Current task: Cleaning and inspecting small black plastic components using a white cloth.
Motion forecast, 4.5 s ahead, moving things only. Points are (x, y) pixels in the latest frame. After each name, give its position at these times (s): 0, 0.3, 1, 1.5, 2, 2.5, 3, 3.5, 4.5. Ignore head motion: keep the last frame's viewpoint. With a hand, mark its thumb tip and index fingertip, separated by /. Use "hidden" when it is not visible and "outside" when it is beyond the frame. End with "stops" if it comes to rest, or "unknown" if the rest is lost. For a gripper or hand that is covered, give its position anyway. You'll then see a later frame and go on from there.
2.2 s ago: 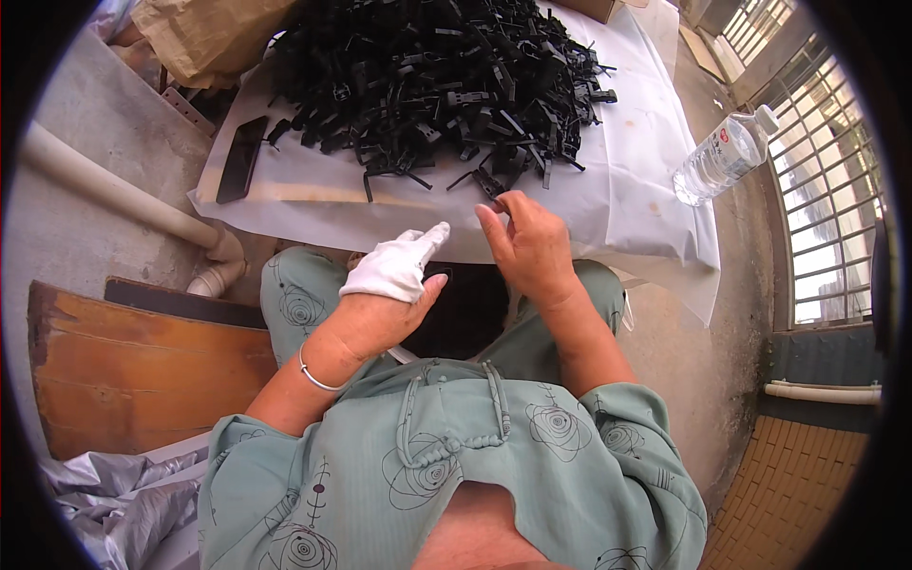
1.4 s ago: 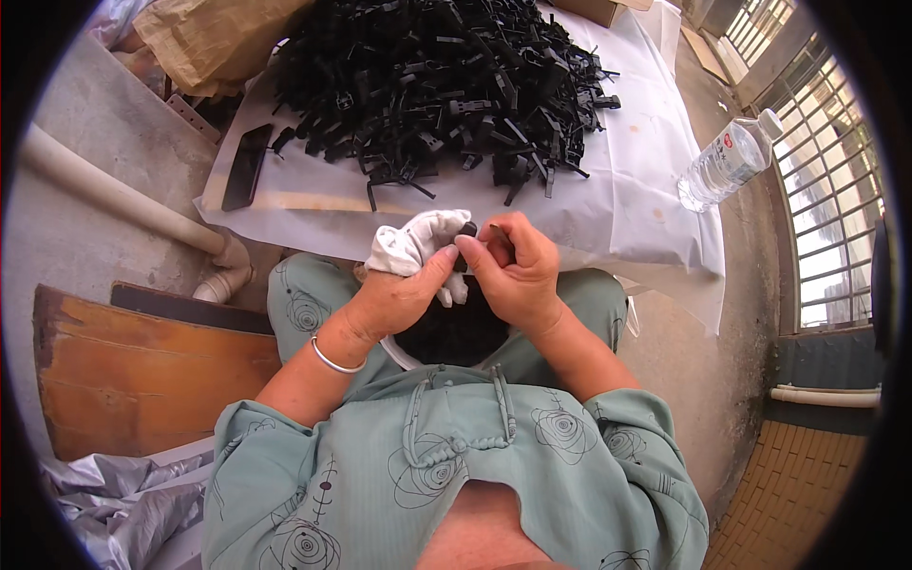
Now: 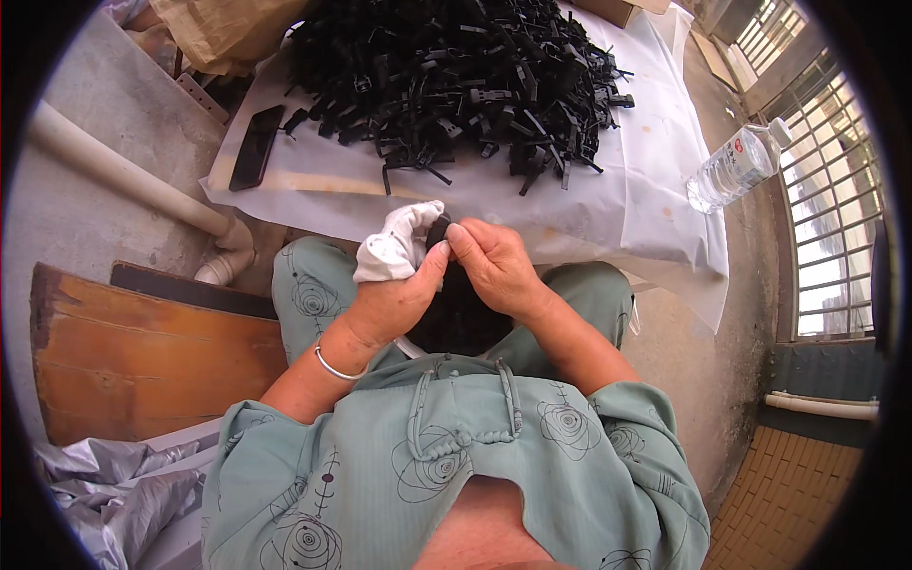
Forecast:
black plastic clip: (437, 232) (422, 227) (424, 236) (441, 253) hidden hidden hidden hidden hidden
black plastic clip: (402, 158) (402, 158) (402, 158) (402, 158) (405, 158) (409, 175) (424, 214) (404, 193) (417, 225)
left hand: (441, 242)/(436, 210) (431, 234)/(429, 196) (435, 253)/(447, 233) (441, 264)/(452, 235) (412, 187)/(405, 147) (410, 182)/(405, 154) (428, 227)/(427, 194) (413, 201)/(411, 174) (423, 240)/(423, 213)
right hand: (449, 232)/(448, 248) (457, 250)/(455, 235) (449, 240)/(455, 252) (448, 245)/(460, 263) (484, 217)/(485, 244) (422, 215)/(441, 213) (432, 211)/(441, 229) (443, 225)/(443, 216) (420, 229)/(428, 248)

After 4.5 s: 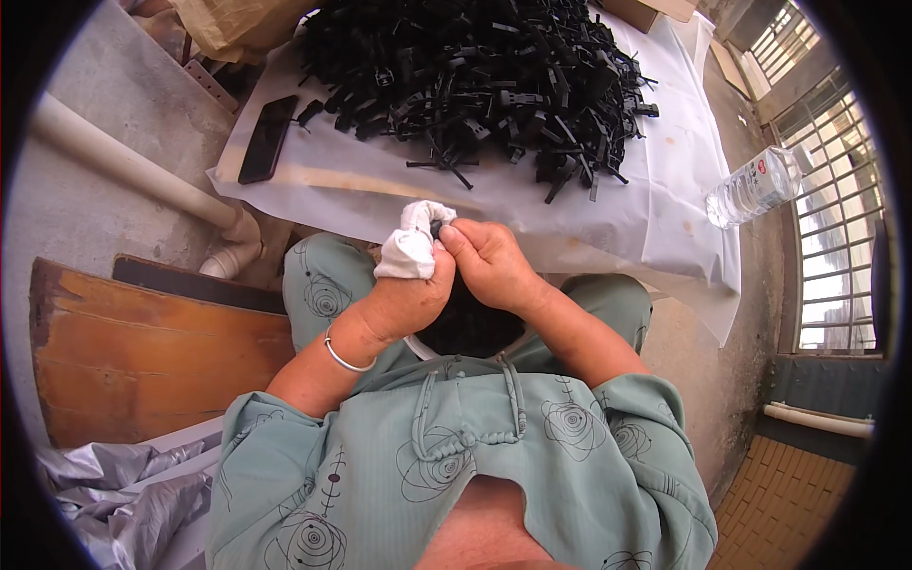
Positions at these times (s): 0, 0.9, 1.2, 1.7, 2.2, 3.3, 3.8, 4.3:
black plastic clip: hidden (478, 202) (462, 212) (436, 200) (448, 217) (453, 225) hidden hidden
black plastic clip: hidden (458, 153) (458, 153) (458, 153) (458, 153) (458, 153) (459, 160) (478, 194)
left hand: (444, 246)/(445, 218) (463, 222)/(472, 197) (465, 225)/(465, 194) (449, 212)/(444, 180) (452, 228)/(464, 195) (460, 236)/(467, 212) (458, 253)/(466, 233) (465, 203)/(467, 180)
right hand: (441, 234)/(448, 254) (473, 203)/(487, 215) (470, 211)/(478, 233) (473, 227)/(475, 230) (469, 239)/(473, 227) (461, 230)/(471, 241) (466, 186)/(481, 185) (482, 232)/(480, 222)

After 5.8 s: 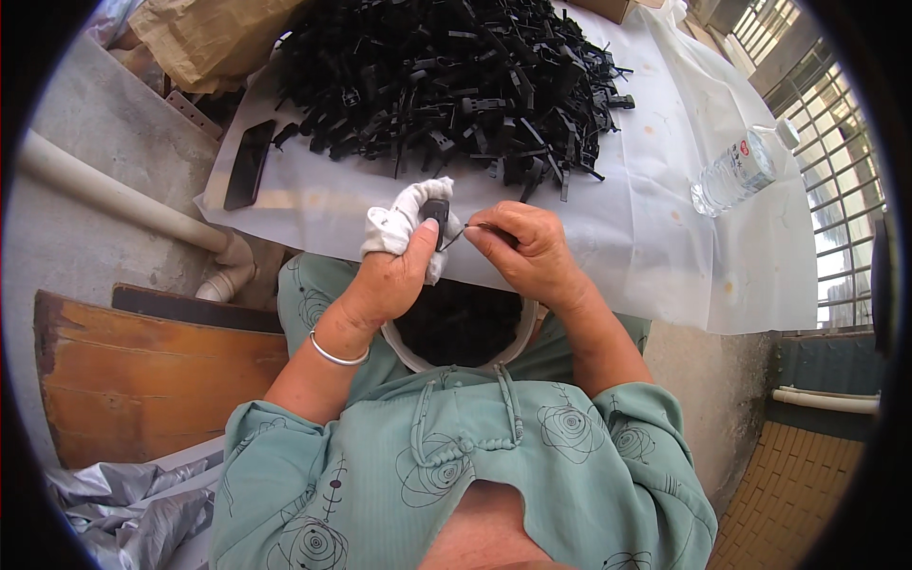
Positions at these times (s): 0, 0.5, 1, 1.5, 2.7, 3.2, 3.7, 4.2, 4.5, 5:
black plastic clip: (435, 217) (444, 226) (461, 255) hidden hidden hidden hidden hidden hidden hidden
black plastic clip: hidden hidden hidden (501, 203) (465, 231) (435, 204) (450, 226) (457, 261) hidden hidden
black plastic clip: hidden hidden hidden hidden (500, 176) (500, 176) (500, 176) (500, 176) (479, 186) (452, 216)
left hand: (432, 216)/(443, 188) (455, 241)/(461, 214) (466, 261)/(473, 224) (490, 221)/(487, 192) (469, 238)/(469, 204) (439, 213)/(446, 184) (458, 239)/(468, 214) (461, 253)/(465, 222) (452, 232)/(446, 211) (441, 216)/(446, 191)
right hand: (470, 232)/(474, 228) (464, 231)/(473, 243) (504, 207)/(513, 202) (497, 204)/(506, 181) (472, 231)/(476, 249) (479, 240)/(479, 230) (471, 235)/(480, 244) (509, 190)/(521, 198) (522, 186)/(526, 178) (476, 261)/(478, 263)

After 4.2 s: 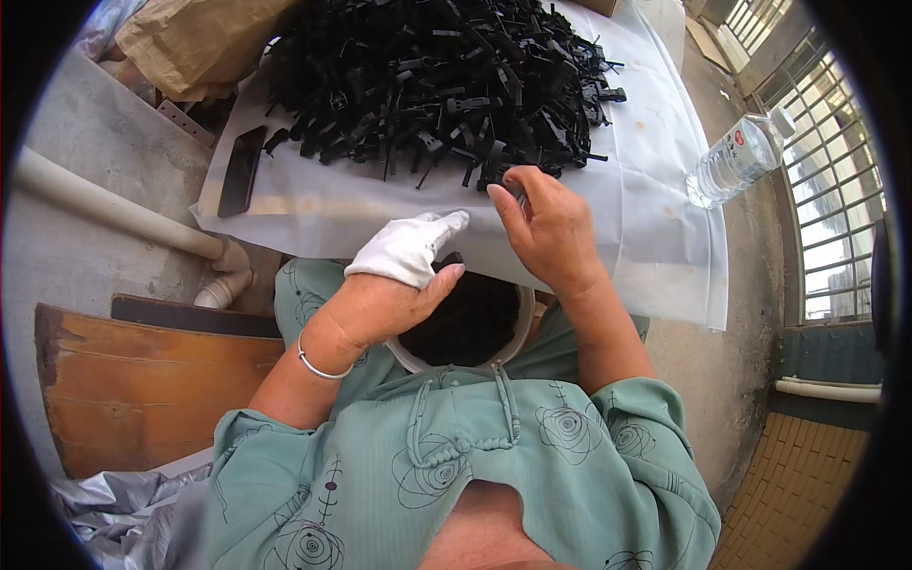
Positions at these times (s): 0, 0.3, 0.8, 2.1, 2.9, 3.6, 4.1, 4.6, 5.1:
black plastic clip: (490, 174) (469, 185) (442, 217) (446, 231) (443, 229) (460, 257) hidden hidden hidden
black plastic clip: hidden hidden hidden hidden hidden (502, 172) (478, 181) (466, 239) (458, 220)
left hand: (453, 254)/(455, 223) (443, 233)/(436, 212) (431, 217)/(435, 192) (452, 245)/(450, 211) (454, 243)/(463, 218) (455, 253)/(457, 214) (415, 199)/(427, 194) (455, 253)/(460, 222) (455, 218)/(456, 190)
right hand: (500, 189)/(512, 196) (513, 183)/(517, 175) (468, 262)/(470, 263) (454, 226)/(457, 249) (464, 232)/(475, 241) (491, 186)/(501, 190) (496, 193)/(496, 168) (483, 242)/(481, 222) (456, 263)/(467, 235)

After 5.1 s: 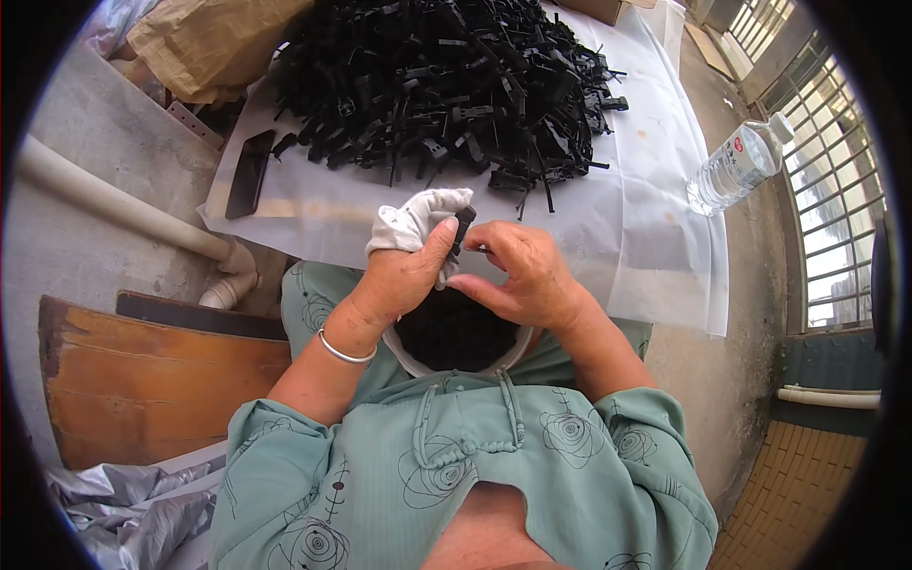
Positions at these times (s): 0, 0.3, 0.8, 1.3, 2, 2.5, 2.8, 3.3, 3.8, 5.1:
black plastic clip: (462, 227) (470, 234) (455, 230) (450, 241) (443, 225) (452, 235) (448, 261) hidden hidden hidden
black plastic clip: (510, 181) (510, 181) (510, 181) (510, 181) (510, 181) (510, 181) (510, 181) (461, 227) (455, 227) (436, 217)
left hand: (459, 225)/(460, 197) (463, 247)/(472, 215) (456, 242)/(459, 207) (449, 255)/(456, 218) (442, 229)/(453, 195) (457, 251)/(468, 223) (454, 264)/(460, 232) (440, 218)/(454, 222) (452, 224)/(458, 204) (447, 225)/(454, 196)
right hand: (459, 268)/(469, 241) (467, 233)/(483, 243) (465, 230)/(467, 252) (456, 240)/(455, 264) (473, 242)/(479, 228) (459, 243)/(470, 257) (486, 226)/(503, 237) (486, 231)/(494, 216) (468, 265)/(476, 249) (474, 249)/(479, 241)

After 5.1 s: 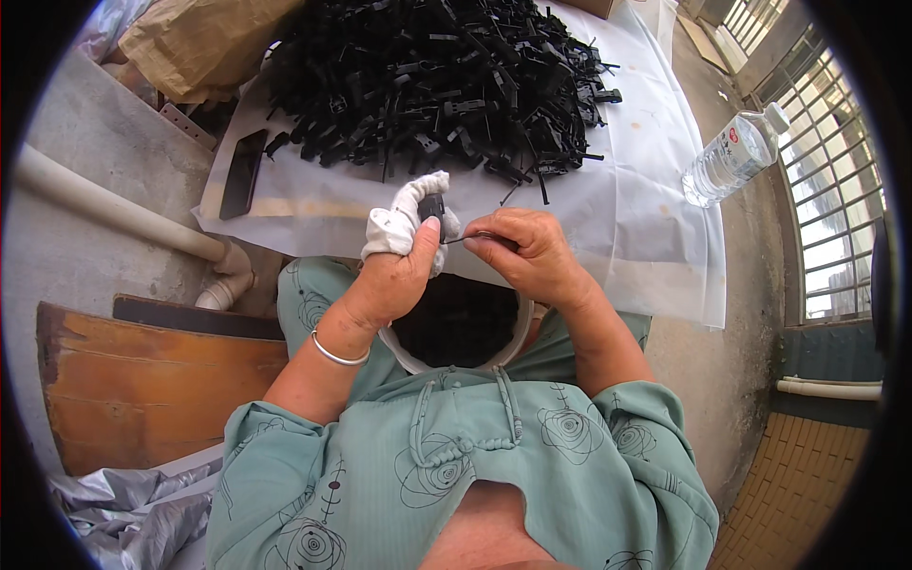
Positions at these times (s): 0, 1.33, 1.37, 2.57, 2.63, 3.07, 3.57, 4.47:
black plastic clip: hidden (504, 165) (503, 164) (477, 208) (474, 207) (459, 215) (433, 210) (438, 231)
left hand: (441, 219)/(448, 190) (433, 210)/(447, 208) (433, 210)/(447, 207) (462, 217)/(468, 190) (465, 222)/(469, 194) (461, 229)/(457, 200) (444, 223)/(438, 193) (444, 244)/(450, 220)
right hand: (469, 243)/(474, 235) (510, 189)/(516, 185) (511, 190)/(517, 186) (468, 222)/(485, 221) (469, 216)/(482, 222) (469, 218)/(475, 238) (467, 228)/(470, 232) (445, 235)/(459, 250)

